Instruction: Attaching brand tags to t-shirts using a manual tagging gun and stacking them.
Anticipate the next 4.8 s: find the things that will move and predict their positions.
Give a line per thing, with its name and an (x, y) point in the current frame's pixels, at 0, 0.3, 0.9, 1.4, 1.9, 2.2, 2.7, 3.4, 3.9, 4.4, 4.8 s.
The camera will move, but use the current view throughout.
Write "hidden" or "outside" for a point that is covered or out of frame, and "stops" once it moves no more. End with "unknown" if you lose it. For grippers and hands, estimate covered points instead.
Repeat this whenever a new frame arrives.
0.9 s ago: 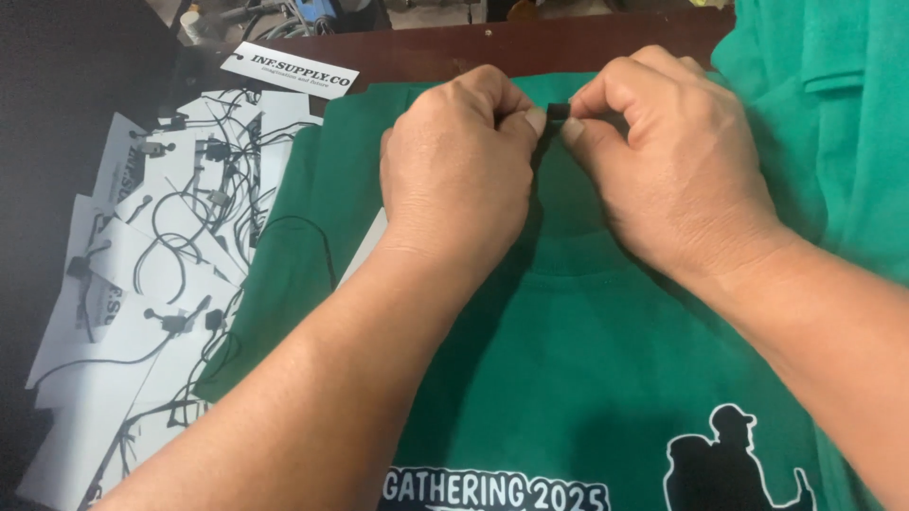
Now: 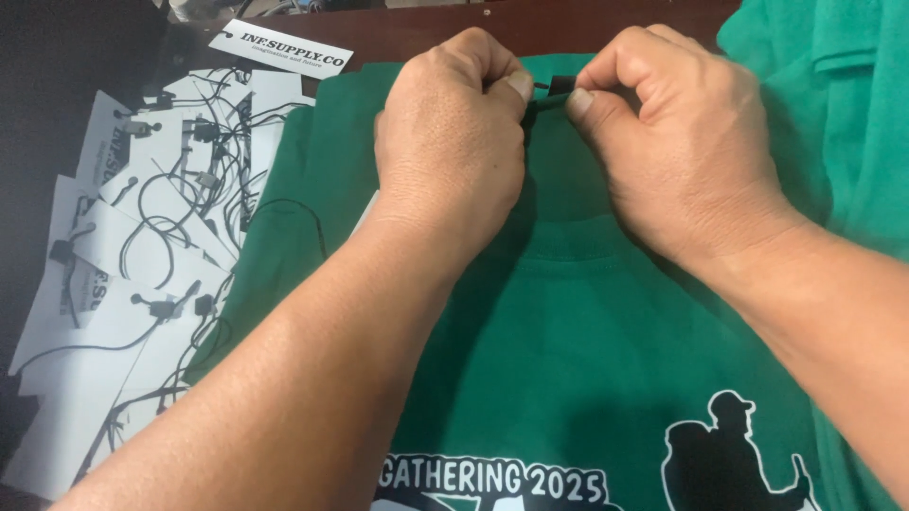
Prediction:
white hang tag with black string: (368, 212) (368, 209) (367, 215) (366, 215) (368, 215) (367, 218) (369, 214) (543, 86) stops

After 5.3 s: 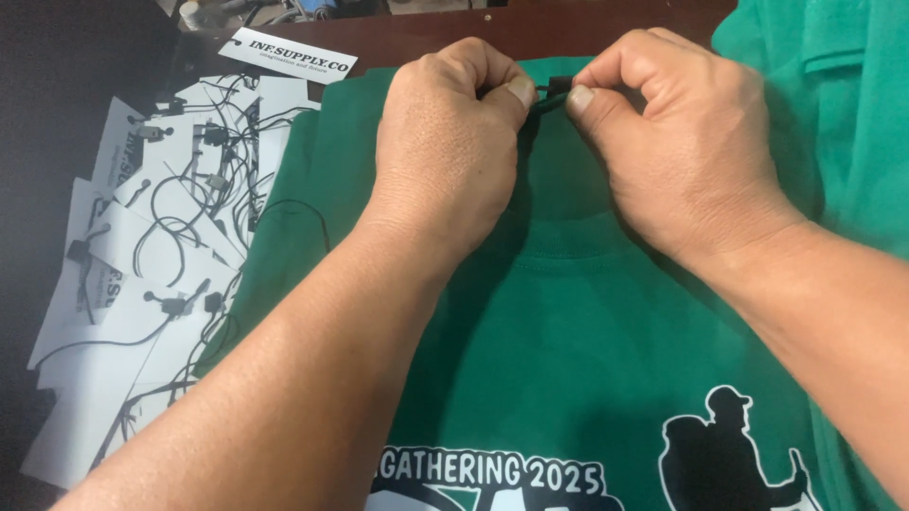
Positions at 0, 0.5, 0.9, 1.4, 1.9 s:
white hang tag with black string: (541, 88) (540, 86) (367, 215) (366, 219) (363, 221)

